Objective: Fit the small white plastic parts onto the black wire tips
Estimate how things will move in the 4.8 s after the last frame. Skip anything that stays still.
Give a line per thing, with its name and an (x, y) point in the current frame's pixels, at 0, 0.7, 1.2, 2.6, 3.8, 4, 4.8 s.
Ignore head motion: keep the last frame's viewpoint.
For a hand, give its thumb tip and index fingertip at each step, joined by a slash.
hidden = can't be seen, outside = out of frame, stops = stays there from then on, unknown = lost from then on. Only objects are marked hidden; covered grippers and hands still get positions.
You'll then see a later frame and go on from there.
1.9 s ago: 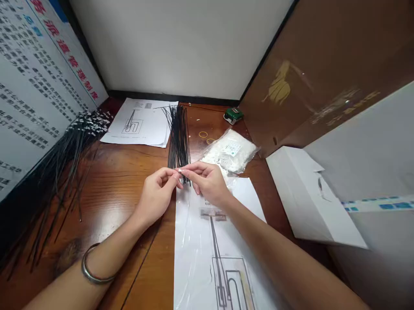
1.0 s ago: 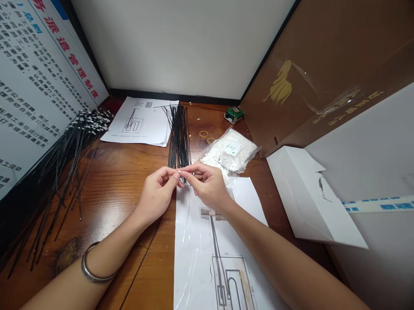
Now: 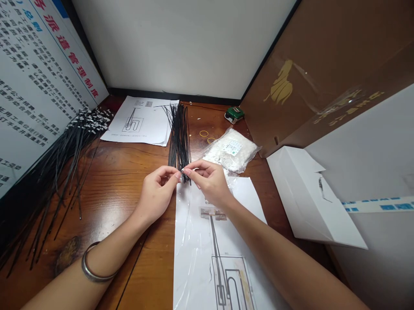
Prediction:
black wire: (151, 242) (151, 242) (151, 242) (150, 243) (150, 244) (151, 244) (168, 247)
small white plastic part: (182, 171) (182, 171) (181, 172) (181, 174) (181, 175) (183, 174) (185, 179)
left hand: (182, 172)/(181, 176) (182, 173)/(182, 177) (182, 173)/(181, 177) (181, 174)/(181, 178) (181, 175)/(181, 180) (182, 175)/(184, 180) (185, 183)/(187, 190)

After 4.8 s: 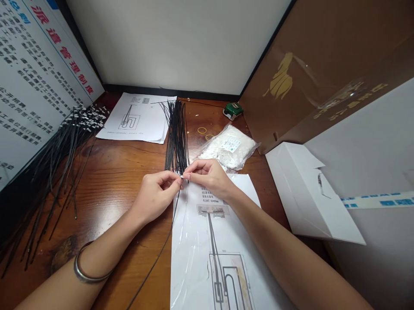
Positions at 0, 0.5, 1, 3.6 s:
black wire: (164, 245) (150, 243) (107, 253) hidden
left hand: (182, 181)/(184, 188) (184, 176)/(184, 182) (140, 164)/(145, 165) unknown
right hand: (182, 176)/(186, 177) (185, 167)/(187, 169) (220, 150)/(215, 152) (150, 216)/(155, 210)

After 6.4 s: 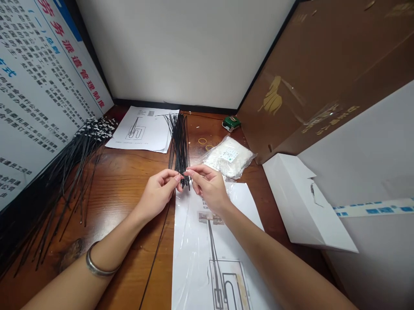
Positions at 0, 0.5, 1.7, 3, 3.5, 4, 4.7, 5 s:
right hand: (187, 171)/(187, 171) (186, 172)/(186, 171) (183, 177)/(184, 176) (184, 176)/(184, 175) (184, 175)/(184, 176) (184, 176)/(183, 177) stops

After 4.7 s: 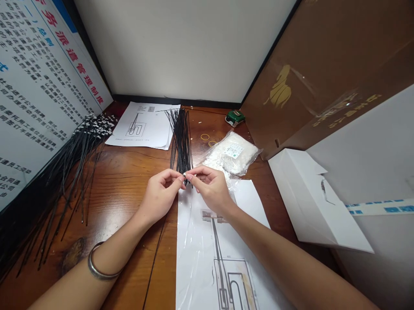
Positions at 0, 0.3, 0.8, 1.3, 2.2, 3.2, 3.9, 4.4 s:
black wire: (158, 245) (158, 245) (160, 245) (160, 245) (162, 246) (170, 245) (162, 245) (162, 245)

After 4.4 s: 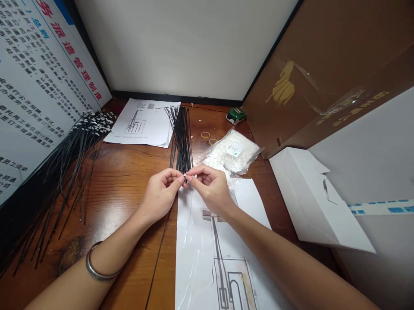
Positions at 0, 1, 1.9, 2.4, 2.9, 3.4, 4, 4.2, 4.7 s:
black wire: (162, 245) (146, 254) hidden hidden hidden hidden hidden hidden hidden
black wire: hidden hidden hidden hidden hidden (171, 148) (150, 191) stops
left hand: (186, 177)/(186, 181) (185, 179)/(190, 185) (139, 148)/(136, 148) (169, 155)/(166, 157) (172, 153)/(169, 152) (172, 150)/(169, 159) (148, 199)/(144, 206) (152, 193)/(136, 205) (156, 179)/(151, 186)
right hand: (186, 177)/(186, 177) (225, 143)/(223, 147) (232, 164)/(226, 165) (231, 163)/(224, 165) (229, 162)/(224, 165) (227, 161)/(223, 165) (233, 161)/(227, 165) (233, 163)/(227, 166) (233, 155)/(229, 158)

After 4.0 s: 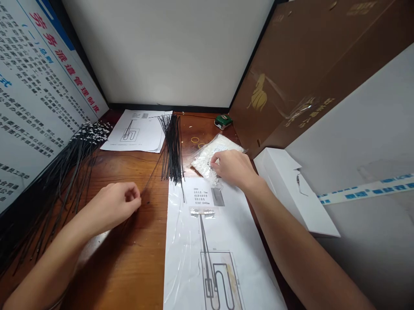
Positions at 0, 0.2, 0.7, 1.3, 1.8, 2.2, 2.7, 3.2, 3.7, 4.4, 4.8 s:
black wire: (142, 193) (142, 198) (142, 196) (143, 195) (139, 221) (136, 229) (129, 230) (121, 237) (130, 238) (143, 238) (141, 243)
left hand: (140, 199)/(137, 207) (144, 194)/(129, 206) (148, 182)/(144, 189) (158, 167)/(154, 170) (155, 177)/(144, 182) (155, 184)/(150, 187) (152, 174)/(151, 179) (135, 177)/(135, 182) (142, 174)/(133, 183) (158, 169)/(157, 181) (171, 183)/(171, 191)
right hand: (219, 163)/(214, 167) (218, 165)/(214, 168) (217, 157)/(214, 161) (186, 191)/(180, 197) (201, 205)/(187, 207) (184, 187)/(180, 193) (180, 183)/(174, 187) (175, 185)/(169, 189) (171, 194)/(163, 199) (167, 182)/(163, 184) (170, 179)/(171, 178)

